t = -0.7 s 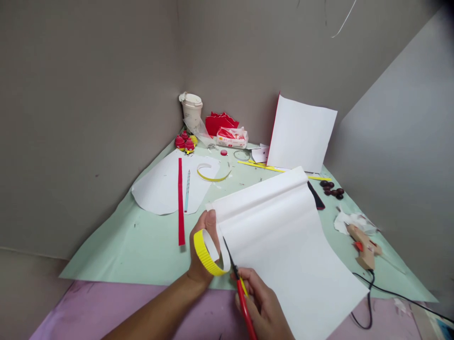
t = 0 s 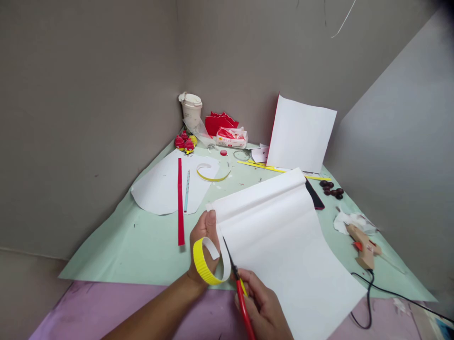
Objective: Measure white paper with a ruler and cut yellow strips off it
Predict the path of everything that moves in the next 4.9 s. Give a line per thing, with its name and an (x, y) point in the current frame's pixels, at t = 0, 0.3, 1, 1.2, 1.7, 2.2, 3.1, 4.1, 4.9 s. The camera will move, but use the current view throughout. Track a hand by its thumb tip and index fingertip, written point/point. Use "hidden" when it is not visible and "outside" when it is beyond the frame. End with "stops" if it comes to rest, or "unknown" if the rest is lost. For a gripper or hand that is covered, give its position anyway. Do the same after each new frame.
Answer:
curled yellow paper strip: (203, 270) (205, 268) (204, 270) (204, 269) (206, 267) (207, 266) (209, 268) (212, 256) (219, 261)
left hand: (220, 210)/(220, 224) (219, 210)/(222, 225) (220, 210)/(222, 226) (220, 210)/(221, 227) (219, 211)/(222, 230) (220, 212)/(222, 231) (219, 210)/(219, 230) (223, 216)/(218, 234) (222, 216)/(218, 235)

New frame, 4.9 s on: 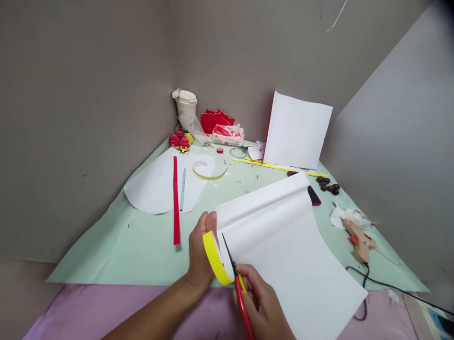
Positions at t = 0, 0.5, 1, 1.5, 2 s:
curled yellow paper strip: (214, 260) (214, 257) (218, 258) (216, 260) (219, 252)

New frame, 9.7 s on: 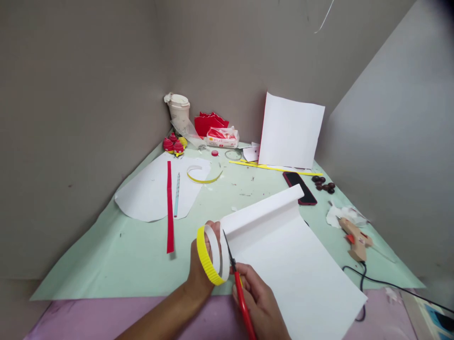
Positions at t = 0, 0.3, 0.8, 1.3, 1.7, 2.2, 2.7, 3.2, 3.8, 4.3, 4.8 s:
right hand: (231, 279)/(224, 277) (230, 280)/(225, 278) (231, 276)/(225, 273) (230, 278)/(223, 278) (231, 276)/(225, 273) (232, 276)/(224, 274) (232, 275)/(226, 272) (232, 276)/(225, 274) (234, 274)/(227, 269) (234, 275)/(226, 269) (235, 271)/(229, 266)

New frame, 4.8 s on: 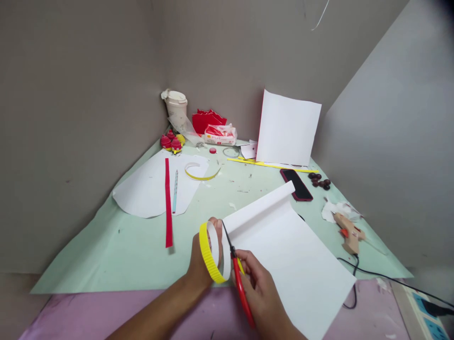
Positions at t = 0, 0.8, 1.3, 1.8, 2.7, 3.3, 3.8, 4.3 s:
red and yellow handled scissors: (236, 263) (257, 258) (273, 244) (289, 229) (293, 169) (269, 227) (236, 176) (249, 163)
large white sheet with yellow reverse: (284, 256) (295, 256) (295, 256) (295, 256) (295, 256) (295, 256) (265, 227) (256, 231)
curled yellow paper strip: (206, 255) (208, 234) (204, 220) (186, 188) (178, 190) (189, 177) (215, 168) (199, 170)
left hand: (223, 220)/(218, 240) (213, 212)/(213, 225) (213, 212)/(213, 219) (213, 210)/(207, 216) (207, 206)/(208, 218) (202, 196)/(202, 198) (203, 197)/(193, 186) (203, 196)/(192, 188)
right hand: (232, 264)/(226, 259) (247, 264)/(241, 259) unknown

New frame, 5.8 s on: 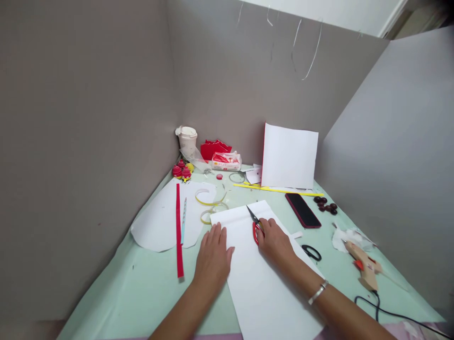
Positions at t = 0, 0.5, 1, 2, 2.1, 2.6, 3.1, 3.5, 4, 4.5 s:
long red ruler strip: (179, 230) (179, 230) (179, 230) (179, 230) (179, 230) (179, 231) (230, 194) (245, 277) (247, 284) (243, 288)
left hand: (229, 246)/(226, 231) (233, 264)/(230, 244) (229, 254)/(222, 236) (231, 256)/(221, 234) (231, 255)/(221, 234) (229, 252)/(231, 229) (231, 255)/(221, 234) (220, 253)/(216, 235) (221, 249)/(215, 233) (208, 247)/(213, 229)
right hand: (260, 230)/(259, 225) (262, 234)/(259, 227) (234, 215)/(234, 200) (223, 228)/(215, 226) (218, 224)/(212, 220) (168, 209)/(173, 202) (224, 169)/(215, 170) (229, 248)/(227, 239) (234, 260)/(225, 244) (229, 270)/(221, 253)

